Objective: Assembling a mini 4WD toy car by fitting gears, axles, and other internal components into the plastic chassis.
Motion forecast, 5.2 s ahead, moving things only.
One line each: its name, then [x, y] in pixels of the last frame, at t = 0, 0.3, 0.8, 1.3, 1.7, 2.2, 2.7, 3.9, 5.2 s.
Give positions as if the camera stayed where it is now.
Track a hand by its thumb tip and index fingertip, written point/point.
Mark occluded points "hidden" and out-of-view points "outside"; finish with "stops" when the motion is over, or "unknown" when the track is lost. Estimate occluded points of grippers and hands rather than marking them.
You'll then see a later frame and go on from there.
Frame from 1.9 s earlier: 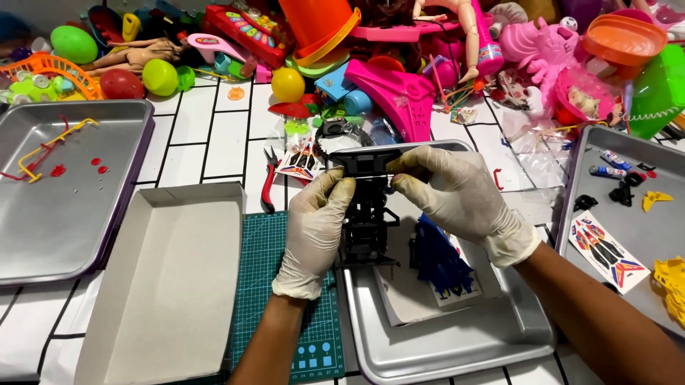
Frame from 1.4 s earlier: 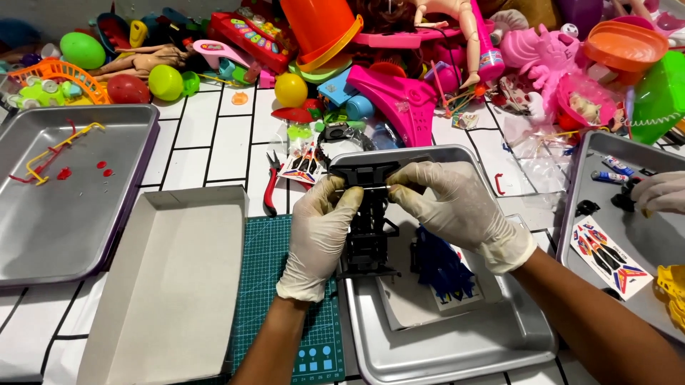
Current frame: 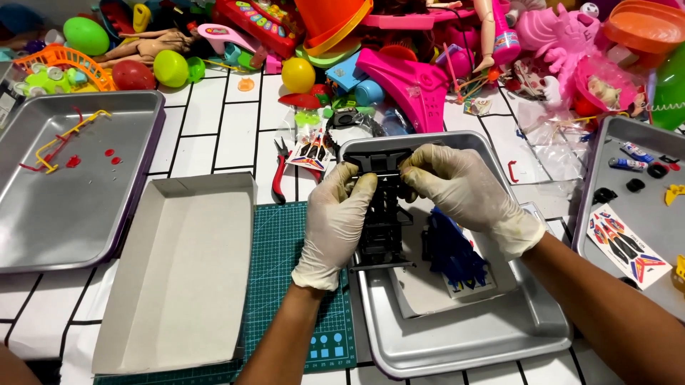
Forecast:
black toy car chassis: [379, 210] [378, 210] [377, 209] [376, 209] [374, 209] [361, 204] [369, 206] [361, 205] [371, 213]
thin metal axle: [379, 175] [378, 176] [376, 175] [376, 175] [375, 176] [354, 170] [365, 171] [358, 170] [364, 178]
left hand: [372, 182]/[373, 179] [371, 183]/[371, 177] [368, 181]/[369, 172] [368, 182]/[369, 173] [363, 182]/[364, 172] [349, 173]/[350, 164] [355, 176]/[354, 163] [350, 174]/[347, 166] [374, 184]/[371, 169]
right hand: [397, 176]/[398, 182] [396, 176]/[397, 184] [397, 179]/[396, 180] [396, 178]/[395, 183] [405, 167]/[400, 173] [411, 193]/[404, 171] [416, 204]/[412, 182] [397, 182]/[388, 177] [383, 171]/[385, 169]

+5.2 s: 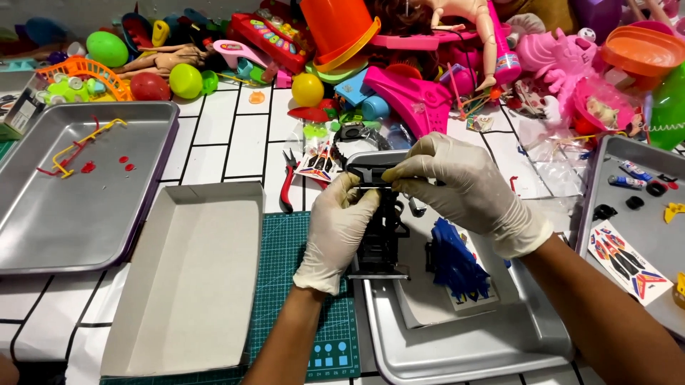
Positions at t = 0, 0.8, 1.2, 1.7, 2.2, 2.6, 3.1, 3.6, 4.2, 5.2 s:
left hand: [383, 195]/[379, 180] [383, 194]/[376, 182] [378, 195]/[376, 187] [375, 199]/[381, 191] [379, 198]/[382, 190] [378, 196]/[381, 190] [372, 186]/[372, 185] [376, 186]/[374, 177] [374, 186]/[364, 168] [369, 182]/[363, 167]
right hand: [393, 182]/[395, 180] [390, 183]/[394, 177] [392, 184]/[397, 181] [400, 180]/[409, 191] [404, 181]/[411, 191] [395, 182]/[405, 191] [389, 186]/[392, 176] [386, 181]/[392, 176] [387, 175]/[395, 174] [397, 175]/[391, 165]

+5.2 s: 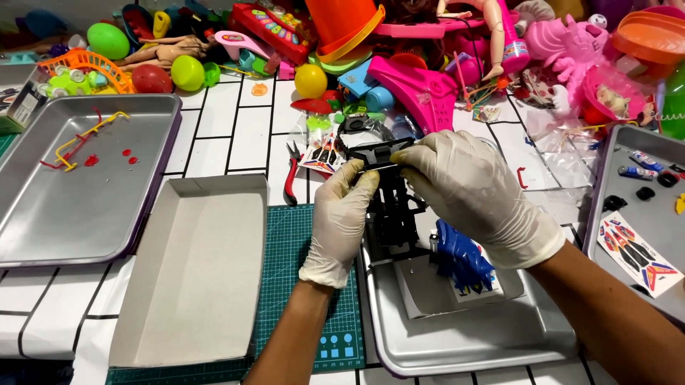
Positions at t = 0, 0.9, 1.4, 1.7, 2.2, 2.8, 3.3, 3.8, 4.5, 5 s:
left hand: [375, 173]/[368, 158] [382, 176]/[376, 162] [383, 177]/[377, 165] [373, 172]/[370, 164] [374, 172]/[372, 162] [378, 173]/[376, 166] [380, 173]/[376, 165] [384, 174]/[380, 169] [378, 174]/[372, 159] [372, 173]/[368, 160]
right hand: [403, 165]/[397, 155] [395, 164]/[402, 161] [398, 161]/[412, 170] [401, 167]/[405, 169] [399, 168]/[401, 162] [393, 170]/[398, 160] [392, 170]/[397, 161] [394, 163]/[405, 165] [393, 168]/[396, 158] [408, 155]/[409, 142]

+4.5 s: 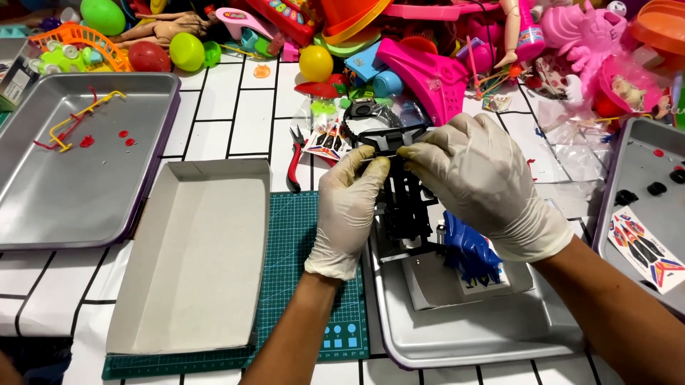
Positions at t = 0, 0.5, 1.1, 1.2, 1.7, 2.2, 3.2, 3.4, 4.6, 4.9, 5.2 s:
black toy car chassis: [402, 192] [395, 193] [388, 189] [389, 190] [391, 188] [389, 188] [392, 184] stops
left hand: [386, 162]/[379, 146] [380, 161]/[375, 147] [370, 155]/[367, 143] [369, 156]/[368, 144] [347, 151]/[365, 142] [347, 152]/[361, 137] [360, 147]/[361, 152] [360, 148]/[362, 154] [364, 144]/[365, 153] stops
right hand: [403, 156]/[407, 145] [419, 142]/[422, 127] [411, 159]/[408, 126] [411, 159]/[409, 127] [412, 157]/[410, 122] [412, 149]/[410, 122] [409, 167]/[410, 131] [409, 168]/[411, 135] stops

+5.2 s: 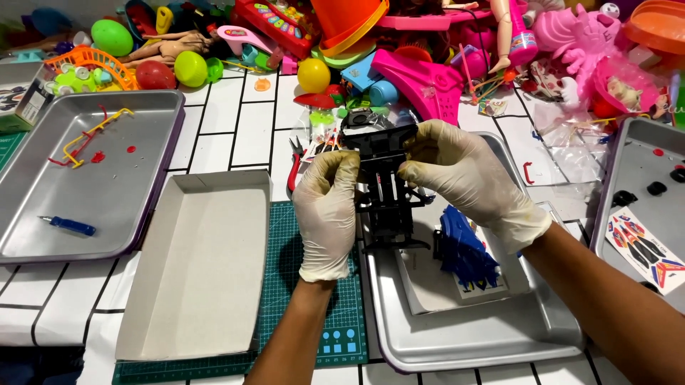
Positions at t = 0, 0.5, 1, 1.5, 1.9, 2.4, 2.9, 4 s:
left hand: [356, 154]/[357, 160] [356, 157]/[356, 151] [355, 157]/[355, 152] [350, 157]/[355, 152] [353, 159]/[354, 157] [388, 167]/[385, 151] [389, 171]/[390, 156] [387, 169]/[390, 157]
right hand: [398, 173]/[401, 146] [401, 162]/[404, 135] [400, 163]/[405, 132] [402, 160]/[409, 132] [398, 162]/[407, 134] [400, 156]/[407, 133] [407, 146]/[411, 134] [413, 141]/[409, 144]

